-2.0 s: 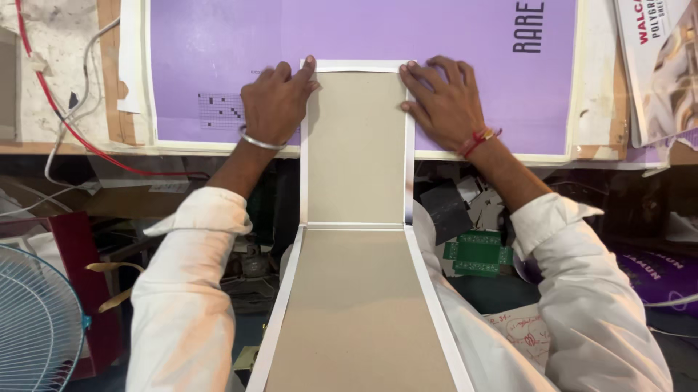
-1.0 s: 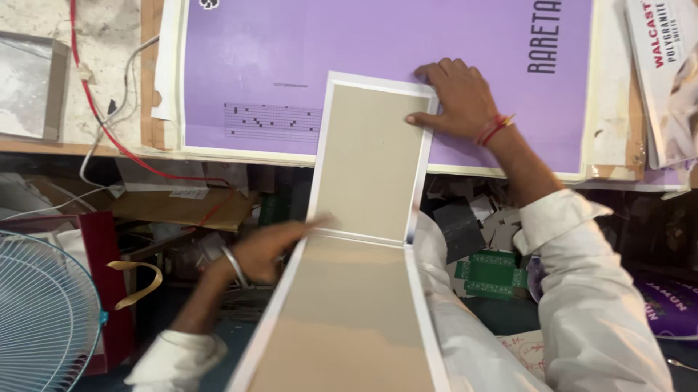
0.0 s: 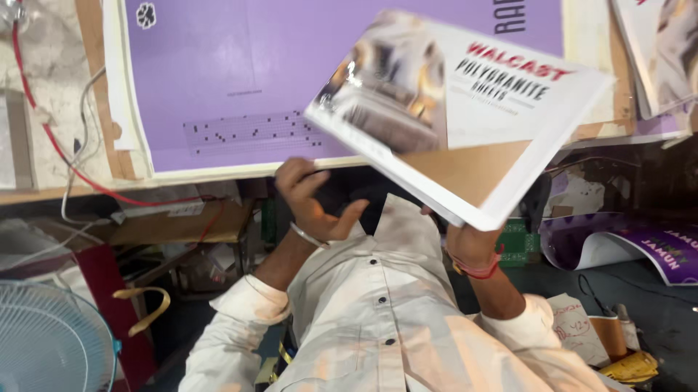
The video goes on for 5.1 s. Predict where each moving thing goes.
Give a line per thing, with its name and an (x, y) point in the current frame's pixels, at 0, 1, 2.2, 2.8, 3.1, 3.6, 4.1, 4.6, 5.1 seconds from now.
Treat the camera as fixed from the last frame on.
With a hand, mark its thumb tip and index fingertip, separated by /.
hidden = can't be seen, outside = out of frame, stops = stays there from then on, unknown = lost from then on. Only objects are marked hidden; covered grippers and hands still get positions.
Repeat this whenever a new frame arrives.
Walcast printed hardboard folder cover: (458, 114) (368, 93) (357, 164) (345, 160) (353, 206) (360, 243) (359, 238) (357, 239) (367, 249)
left hand: (353, 191)/(320, 171) (353, 188)/(370, 149) (316, 254)/(332, 242) (299, 252)/(318, 247) (291, 286)/(298, 285) (302, 109)/(285, 87) (309, 100)/(292, 71) (305, 101)/(292, 75) (308, 104)/(292, 81)
right hand: (454, 195)/(458, 178) (436, 217)/(441, 207) (412, 158)/(408, 107) (382, 135)/(389, 103) (389, 111)/(393, 90) (392, 105)/(391, 94) (400, 103)/(421, 73) (398, 103)/(417, 72) (398, 104)/(409, 71)

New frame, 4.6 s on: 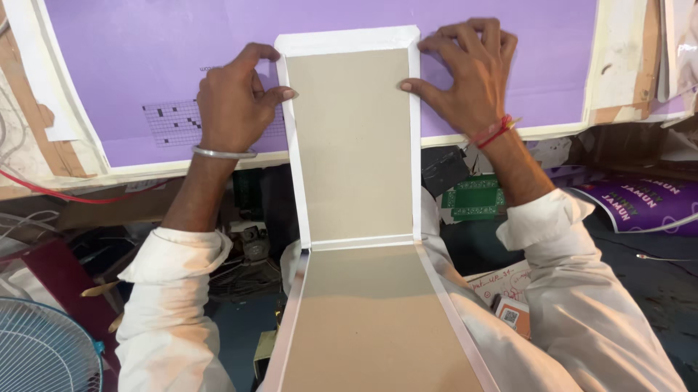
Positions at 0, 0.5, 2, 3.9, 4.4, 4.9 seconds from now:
Walcast printed hardboard folder cover: (362, 243) (371, 245) (374, 256) outside outside hidden
Walcast printed hardboard folder cover: (682, 46) (682, 46) (682, 46) (682, 46) (602, 51) (505, 57)
left hand: (294, 93)/(275, 61) (298, 96)/(276, 69) (323, 142)/(275, 78) outside outside outside
right hand: (404, 91)/(428, 52) (405, 93)/(417, 50) (418, 110)/(409, 81) unknown

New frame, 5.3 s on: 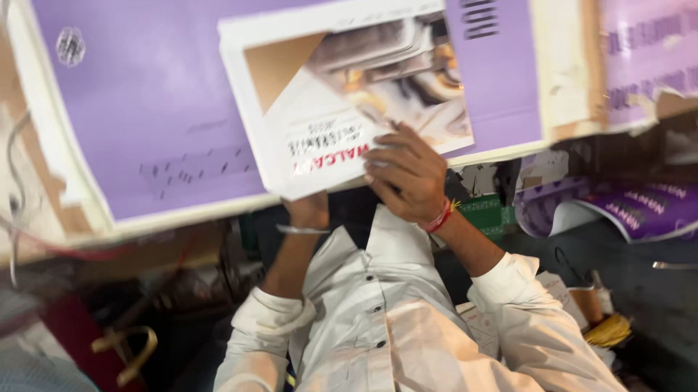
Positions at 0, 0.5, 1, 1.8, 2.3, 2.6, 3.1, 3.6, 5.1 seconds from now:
Walcast printed hardboard folder cover: (349, 98) (334, 117) (329, 117) (332, 121) (353, 124) (354, 125) (352, 127) (358, 115) (318, 130)
left hand: (300, 156)/(293, 137) (308, 178)/(292, 173) (310, 183)/(293, 182) (327, 178)/(285, 177) (327, 177)/(288, 175) (326, 177)/(288, 174) (327, 180)/(291, 174) (331, 195)/(297, 177) (216, 123)/(191, 80)
right hand: (368, 169)/(369, 166) (344, 177)/(345, 175) (345, 177)/(345, 174) (332, 183)/(336, 182) (337, 186)/(340, 185) (338, 187)/(341, 184) (343, 183)/(344, 180) (416, 128)/(426, 120) unknown

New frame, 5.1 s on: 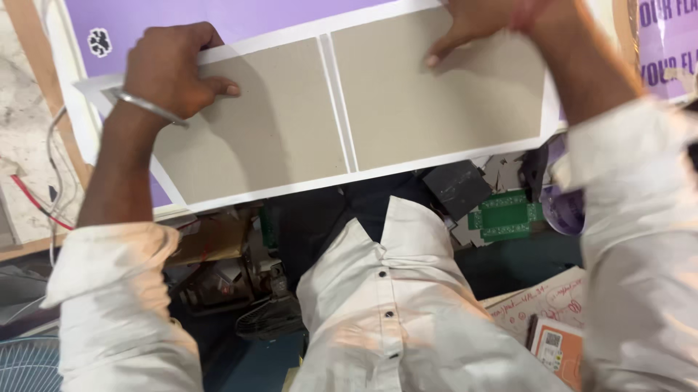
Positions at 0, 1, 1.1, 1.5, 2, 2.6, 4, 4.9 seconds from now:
Walcast printed hardboard folder cover: (338, 103) (340, 149) (334, 152) (326, 148) (320, 144) (320, 143) (310, 168) (357, 147)
left hand: (238, 92)/(216, 49) (245, 163)/(207, 129) (254, 155)/(221, 106) (332, 157)/(321, 96) (409, 111)/(397, 61) (265, 181)/(233, 163) (263, 157)/(257, 116) (270, 179)/(226, 116)

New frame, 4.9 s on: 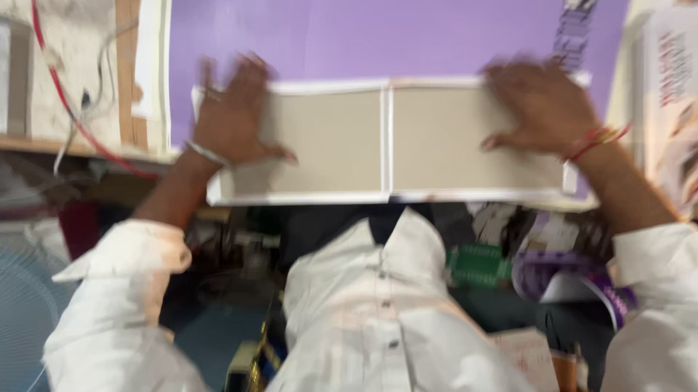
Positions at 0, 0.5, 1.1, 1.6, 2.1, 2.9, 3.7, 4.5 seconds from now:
Walcast printed hardboard folder cover: (388, 139) (382, 127) (367, 116) (364, 126) (345, 137) (297, 74) (382, 234) (371, 221)
left hand: (291, 145)/(264, 66) (318, 154)/(309, 44) (376, 124)/(360, 50) (305, 174)/(293, 183) (297, 186)/(308, 184) (171, 60)/(146, 57) (321, 145)/(308, 127) (305, 52)/(303, 38)
right hand: (483, 136)/(496, 61) (423, 137)/(421, 36) (386, 105)/(406, 27) (429, 95)/(455, 32) (420, 119)/(436, 48) (501, 172)/(512, 121) (435, 129)/(445, 93) (421, 98)/(444, 37)

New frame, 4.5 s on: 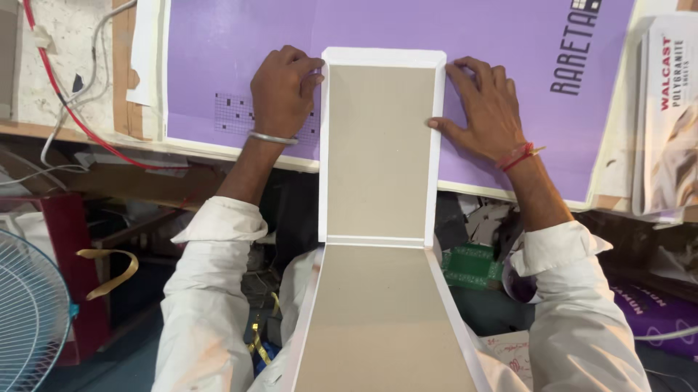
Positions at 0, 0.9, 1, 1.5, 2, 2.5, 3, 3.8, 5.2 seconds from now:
Walcast printed hardboard folder cover: (376, 241) (374, 245) (374, 244) (379, 253) (378, 263) (373, 264) (379, 267) (370, 286) (385, 260)
left hand: (320, 74)/(319, 61) (318, 81)/(320, 67) (323, 82)/(320, 61) (337, 99)/(331, 77) (422, 138)/(406, 68) (333, 133)/(314, 84) (363, 139)/(342, 96) (305, 276)/(325, 249) (394, 138)/(392, 121)
right hand: (429, 123)/(453, 67) (429, 126)/(446, 71) (425, 127)/(443, 67) (432, 108)/(439, 80) (426, 134)/(432, 101) (428, 132)/(431, 106) (407, 131)/(417, 101) (399, 144)/(414, 111) (419, 140)/(447, 88)

